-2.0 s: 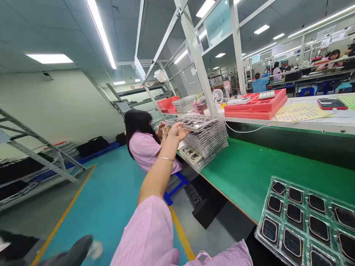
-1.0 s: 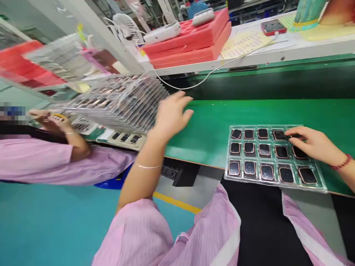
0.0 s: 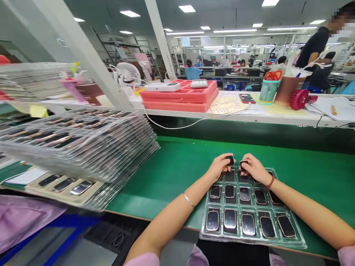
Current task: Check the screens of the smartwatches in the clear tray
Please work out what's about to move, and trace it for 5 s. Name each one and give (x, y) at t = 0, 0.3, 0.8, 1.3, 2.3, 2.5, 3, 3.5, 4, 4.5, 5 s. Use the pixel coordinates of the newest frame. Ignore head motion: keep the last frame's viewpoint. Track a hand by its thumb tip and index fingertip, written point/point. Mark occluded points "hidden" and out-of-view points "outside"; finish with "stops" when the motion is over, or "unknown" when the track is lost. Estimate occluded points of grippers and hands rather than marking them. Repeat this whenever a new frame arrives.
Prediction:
rose-gold smartwatch: (229, 160) (231, 160) (231, 162) (230, 165) (230, 168) (231, 167) (231, 168) (229, 167) (230, 166) (231, 168) (230, 164)
rose-gold smartwatch: (245, 166) (244, 158) (242, 162) (244, 164) (243, 169) (243, 167) (243, 168) (242, 169) (243, 167) (244, 169) (243, 164)
left hand: (233, 160)/(233, 156) (233, 160)/(233, 154) (233, 164)/(233, 156) (232, 166)/(233, 159) (233, 168)/(234, 163) (233, 168)/(235, 163) (235, 168)/(235, 164) (233, 170)/(234, 162) (232, 169)/(234, 162) (231, 162)/(234, 160) (232, 167)/(234, 158)
right hand: (240, 165)/(243, 164) (244, 159)/(240, 152) (243, 163)/(238, 157) (242, 166)/(238, 161) (240, 169)/(237, 166) (240, 169)/(237, 167) (239, 168)/(237, 167) (242, 172)/(235, 165) (242, 173)/(236, 166) (241, 165)/(236, 165) (242, 167)/(237, 161)

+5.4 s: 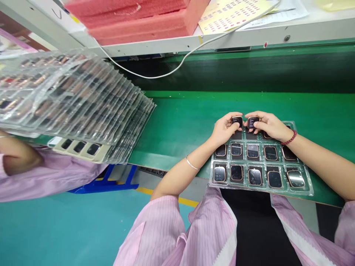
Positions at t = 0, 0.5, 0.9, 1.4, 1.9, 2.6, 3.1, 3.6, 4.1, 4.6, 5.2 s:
left hand: (239, 124)/(242, 116) (240, 123)/(243, 119) (240, 123)/(243, 119) (240, 126)/(242, 117) (239, 126)/(242, 116) (239, 126)/(242, 113) (239, 123)/(241, 108) (240, 123)/(241, 110) (242, 125)/(242, 111) (245, 124)/(241, 120) (238, 119)/(242, 117)

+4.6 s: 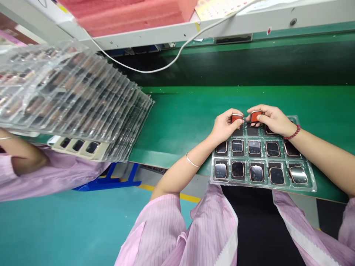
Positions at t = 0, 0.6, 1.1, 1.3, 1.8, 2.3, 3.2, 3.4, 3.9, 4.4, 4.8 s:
rose-gold smartwatch: (237, 119) (238, 119) (239, 117) (237, 118) (238, 118) (237, 117) (236, 117) (236, 117) (236, 117) (233, 104) (234, 108)
rose-gold smartwatch: (256, 117) (259, 119) (259, 117) (258, 117) (257, 117) (257, 118) (254, 117) (255, 118) (253, 118) (261, 102) (263, 106)
left hand: (246, 121)/(243, 116) (239, 115)/(243, 114) (241, 121)/(244, 109) (242, 120)/(243, 111) (243, 124)/(244, 110) (243, 124)/(243, 110) (241, 122)/(242, 107) (241, 123)/(243, 109) (240, 124)/(242, 108) (229, 101)/(240, 105) (237, 112)/(241, 106)
right hand: (252, 119)/(247, 113) (252, 120)/(251, 119) (253, 124)/(250, 116) (253, 123)/(250, 117) (254, 124)/(249, 115) (253, 126)/(249, 117) (255, 124)/(246, 113) (255, 124)/(245, 113) (255, 125)/(245, 114) (264, 103)/(252, 104) (265, 109)/(255, 107)

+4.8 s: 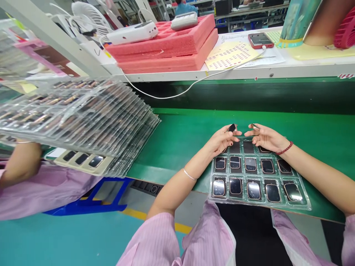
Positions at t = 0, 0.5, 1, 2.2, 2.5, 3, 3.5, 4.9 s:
rose-gold smartwatch: (231, 129) (237, 136) (237, 136) (236, 137) (236, 137) (236, 138) (237, 138) (239, 133)
rose-gold smartwatch: (255, 127) (253, 134) (252, 135) (252, 135) (251, 136) (252, 136) (252, 137) (283, 150)
left hand: (234, 131)/(237, 127) (238, 142)/(240, 130) (238, 141)/(240, 131) (237, 142)/(240, 133) (237, 142)/(240, 133) (237, 142)/(239, 133) (238, 141)/(241, 132) (243, 154)/(247, 129)
right hand: (257, 129)/(249, 127) (248, 141)/(246, 131) (248, 141)/(245, 133) (248, 142)/(245, 134) (249, 143)/(244, 134) (249, 141)/(244, 133) (248, 143)/(245, 135) (298, 149)/(272, 141)

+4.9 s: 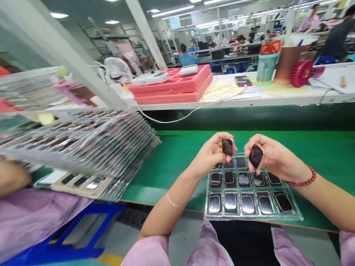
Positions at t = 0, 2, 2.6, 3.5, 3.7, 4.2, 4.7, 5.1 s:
rose-gold smartwatch: (227, 147) (219, 149) (232, 152) (234, 150) (236, 152) (237, 152) (237, 153) (232, 151)
rose-gold smartwatch: (256, 156) hidden (245, 152) (243, 150) (243, 152) (243, 154) (242, 153) (245, 152)
left hand: (231, 163)/(233, 144) (213, 166)/(220, 142) (234, 156)/(235, 147) (235, 151)/(234, 141) (236, 154)/(236, 142) (237, 154)/(236, 144) (237, 154)/(237, 145) (234, 155)/(235, 146)

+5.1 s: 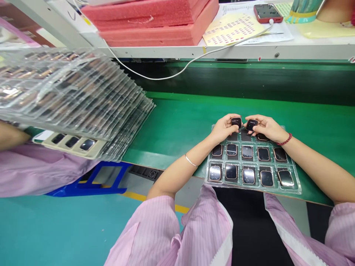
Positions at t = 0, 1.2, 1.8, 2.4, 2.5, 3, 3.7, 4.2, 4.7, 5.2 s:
rose-gold smartwatch: (236, 123) (232, 133) stops
rose-gold smartwatch: (252, 125) (247, 135) (247, 135) (247, 135) (247, 135) hidden hidden hidden hidden hidden
rose-gold smartwatch: (262, 137) (262, 137) (262, 137) (262, 137) (262, 137) (264, 137) (256, 126) (268, 135) (262, 134) (264, 138)
rose-gold smartwatch: (277, 135) (277, 135) (277, 135) (277, 135) (277, 135) (282, 137) (278, 131) (286, 137) (281, 138) (288, 141)
right hand: (249, 129)/(244, 119) (255, 130)/(249, 137) (274, 121)/(264, 125) (273, 135)/(273, 132) (272, 136)/(274, 132) (276, 140)/(279, 138) (275, 136)/(272, 123) (290, 140)/(278, 131) (278, 142)/(274, 130) (283, 139)/(278, 137)

